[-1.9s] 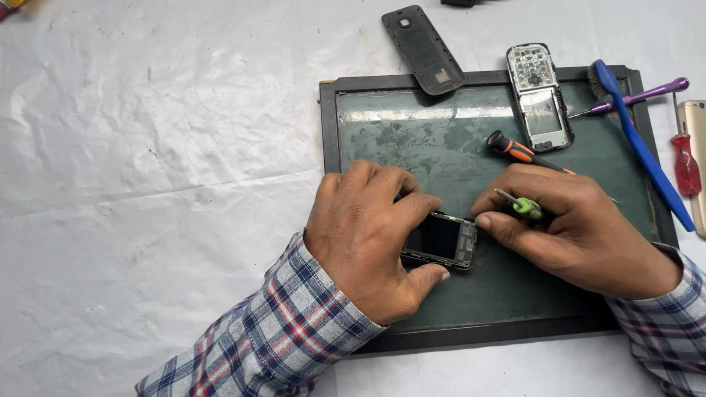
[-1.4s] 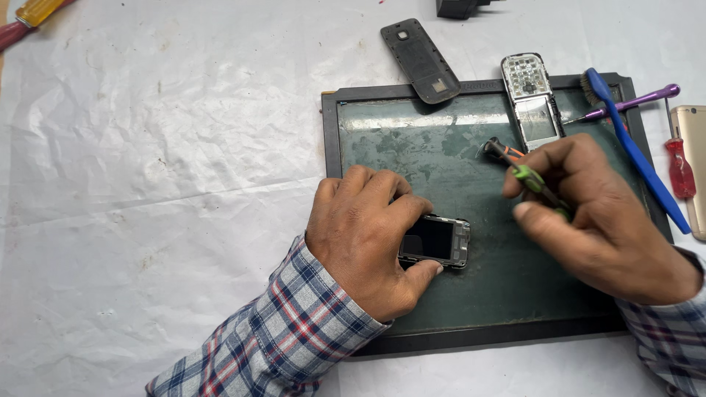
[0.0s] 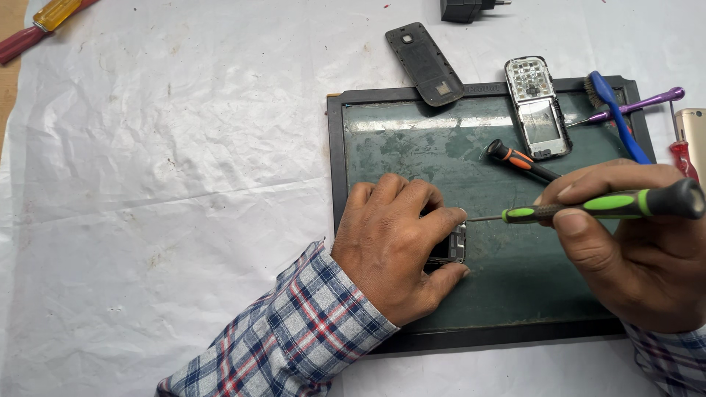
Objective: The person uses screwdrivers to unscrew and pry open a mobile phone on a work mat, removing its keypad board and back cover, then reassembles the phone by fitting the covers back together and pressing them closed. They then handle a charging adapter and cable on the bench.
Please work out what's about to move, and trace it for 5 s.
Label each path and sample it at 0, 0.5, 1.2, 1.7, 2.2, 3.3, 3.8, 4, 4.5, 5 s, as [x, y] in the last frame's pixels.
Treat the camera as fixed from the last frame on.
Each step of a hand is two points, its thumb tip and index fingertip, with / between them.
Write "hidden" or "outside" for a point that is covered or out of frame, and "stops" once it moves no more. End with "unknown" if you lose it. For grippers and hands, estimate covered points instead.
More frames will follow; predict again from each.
green and black screwdriver: [585, 207] [550, 211] [484, 244] [441, 249] [388, 266] [354, 278] [308, 296] [310, 295] [270, 311] [281, 305]
opened phone body with black screen: [439, 244] [425, 244] [394, 269] [353, 290] [340, 297] [315, 308] [283, 318] [281, 318] [250, 333] [255, 329]
left hand: [459, 277]/[457, 220] [447, 279]/[444, 221] [410, 302]/[410, 243] [369, 326]/[365, 263] [358, 335]/[347, 275] [326, 335]/[319, 285] [295, 346]/[289, 299] [293, 347]/[287, 300] [259, 364]/[255, 313] [263, 359]/[259, 309]
right hand: [567, 216]/[578, 185] [535, 219]/[544, 189] [465, 265]/[466, 246] [428, 278]/[440, 249] [398, 270]/[435, 253] [390, 287]/[399, 255] [354, 293]/[361, 270] [369, 300]/[378, 285] [327, 309]/[316, 273] [339, 320]/[344, 301]

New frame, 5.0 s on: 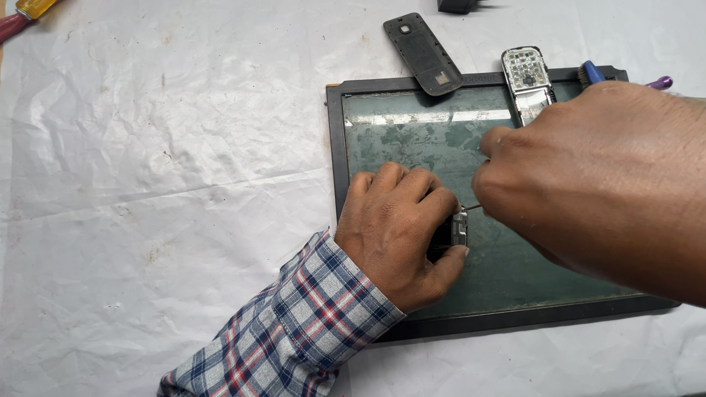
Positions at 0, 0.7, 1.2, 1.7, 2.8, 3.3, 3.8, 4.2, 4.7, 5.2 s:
green and black screwdriver: [475, 206] [450, 221] [445, 225] [440, 228] [426, 235] hidden hidden hidden hidden hidden
opened phone body with black screen: [443, 233] [419, 248] [412, 254] [414, 252] [398, 260] [389, 268] [393, 272] [388, 272] [397, 272] [397, 272]
left hand: [455, 256]/[446, 215] [432, 270]/[423, 228] [426, 282]/[416, 236] [428, 277]/[417, 234] [410, 286]/[399, 242] [404, 296]/[392, 251] [407, 299]/[396, 253] [403, 301]/[391, 255] [412, 299]/[399, 255] [412, 301]/[401, 254]
right hand: [550, 205]/[551, 191] [526, 210]/[528, 199] [514, 223]/[497, 196] [526, 224]/[530, 218] [505, 235]/[501, 218] [488, 236]/[485, 224] [501, 247]/[500, 233] [487, 241]/[474, 224] [507, 257]/[492, 224] [498, 247]/[483, 226]

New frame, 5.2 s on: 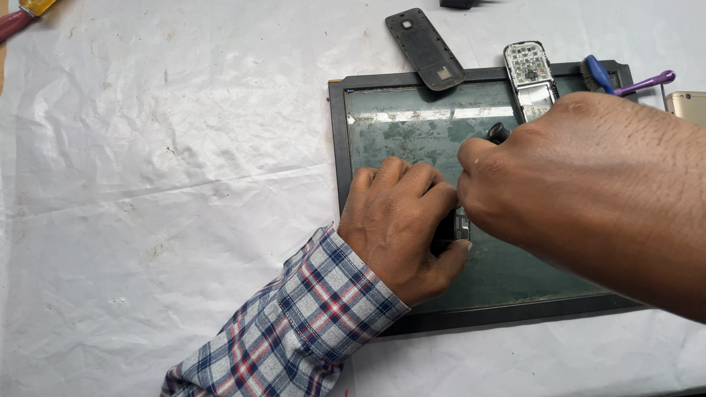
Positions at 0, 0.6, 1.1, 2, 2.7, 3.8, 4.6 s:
green and black screwdriver: hidden hidden hidden [502, 195] [366, 83] [451, 103] [514, 199]
opened phone body with black screen: [446, 227] [442, 229] [445, 229] [443, 231] [433, 227] [412, 211] [413, 190]
left hand: [460, 254]/[449, 211] [457, 255]/[445, 212] [459, 256]/[447, 212] [460, 258]/[447, 216] [439, 255]/[429, 210] [402, 238]/[405, 187] [419, 220]/[417, 162]
right hand: [548, 196]/[533, 178] [552, 200]/[538, 179] [545, 200]/[534, 183] [542, 198]/[549, 185] [360, 96]/[358, 73] [430, 126]/[434, 110] [478, 212]/[465, 200]

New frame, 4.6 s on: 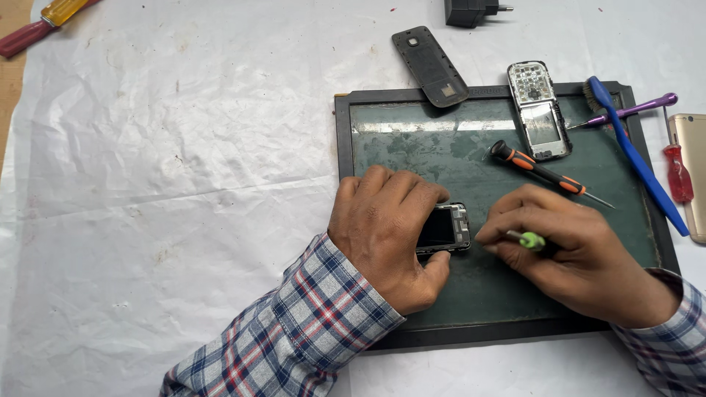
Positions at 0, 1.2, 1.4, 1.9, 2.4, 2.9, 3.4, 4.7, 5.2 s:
green and black screwdriver: [536, 241] [489, 267] [484, 269] [487, 276] [510, 225] [556, 173] [586, 235] [570, 267] [562, 273]
opened phone body with black screen: [434, 228] [405, 229] [402, 228] [402, 227] [399, 228] [416, 231] [442, 237] [470, 261] [474, 282]
left hand: [439, 259]/[438, 201] [408, 255]/[407, 202] [404, 256]/[403, 201] [404, 254]/[403, 199] [403, 253]/[400, 199] [425, 259]/[429, 202] [455, 263]/[454, 216] [477, 281]/[487, 239] [501, 298]/[504, 271]
right hand: [499, 252]/[486, 239] [453, 251]/[459, 237] [449, 252]/[454, 238] [461, 256]/[445, 238] [499, 230]/[497, 198] [562, 198]/[573, 167] [573, 243]/[564, 218] [543, 280]/[547, 256] [529, 301]/[544, 272]

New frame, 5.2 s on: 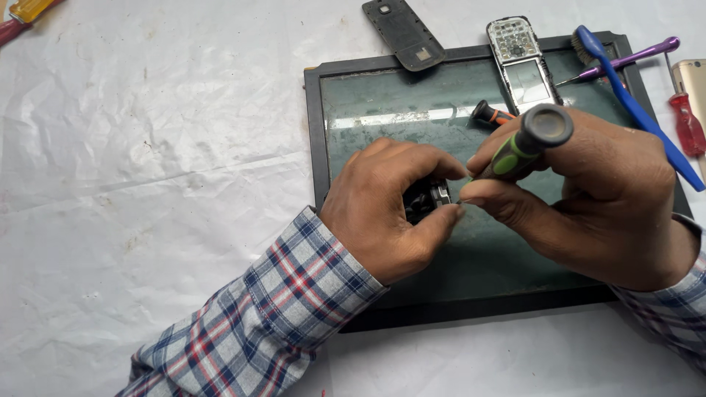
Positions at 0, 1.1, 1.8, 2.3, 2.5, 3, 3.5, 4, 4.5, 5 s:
green and black screwdriver: [510, 157] [493, 163] hidden hidden hidden hidden hidden hidden hidden hidden
opened phone body with black screen: [419, 198] [408, 199] [385, 192] [374, 199] [373, 203] [377, 195] [366, 202] [366, 201] [371, 198] [361, 202]
left hand: [452, 215]/[454, 181] [436, 218]/[437, 188] [396, 217]/[407, 154] [389, 212]/[399, 176] [385, 207]/[395, 186] [380, 212]/[385, 188] [372, 208]/[385, 186] [377, 213]/[383, 186] [372, 209]/[383, 190] [373, 207]/[381, 188]
right hand: [474, 201]/[488, 160] [507, 192]/[486, 142] [481, 180]/[480, 170] [466, 185]/[446, 148] [466, 191]/[454, 165] [481, 191]/[491, 175] [450, 193]/[455, 171] [459, 192]/[455, 164] [448, 200]/[467, 185] [436, 194]/[437, 165]

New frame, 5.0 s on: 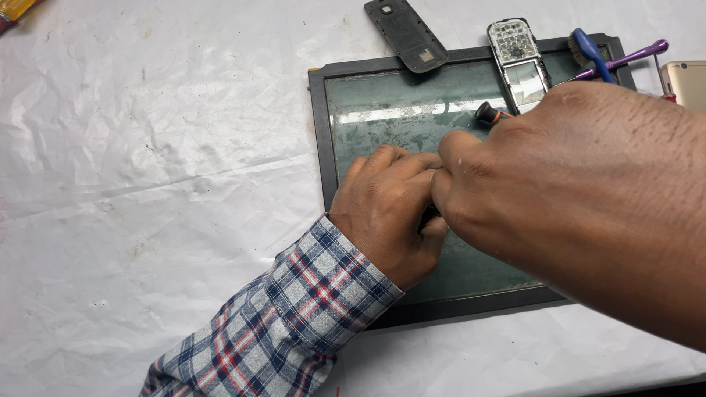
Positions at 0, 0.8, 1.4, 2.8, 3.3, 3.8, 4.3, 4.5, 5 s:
right hand: [517, 210]/[514, 183] [517, 210]/[521, 184] [528, 218]/[547, 206] [511, 219]/[518, 200] [524, 228]/[536, 208] [524, 219]/[525, 193] [536, 232]/[540, 214] [534, 227]/[546, 212] [521, 220]/[535, 204]

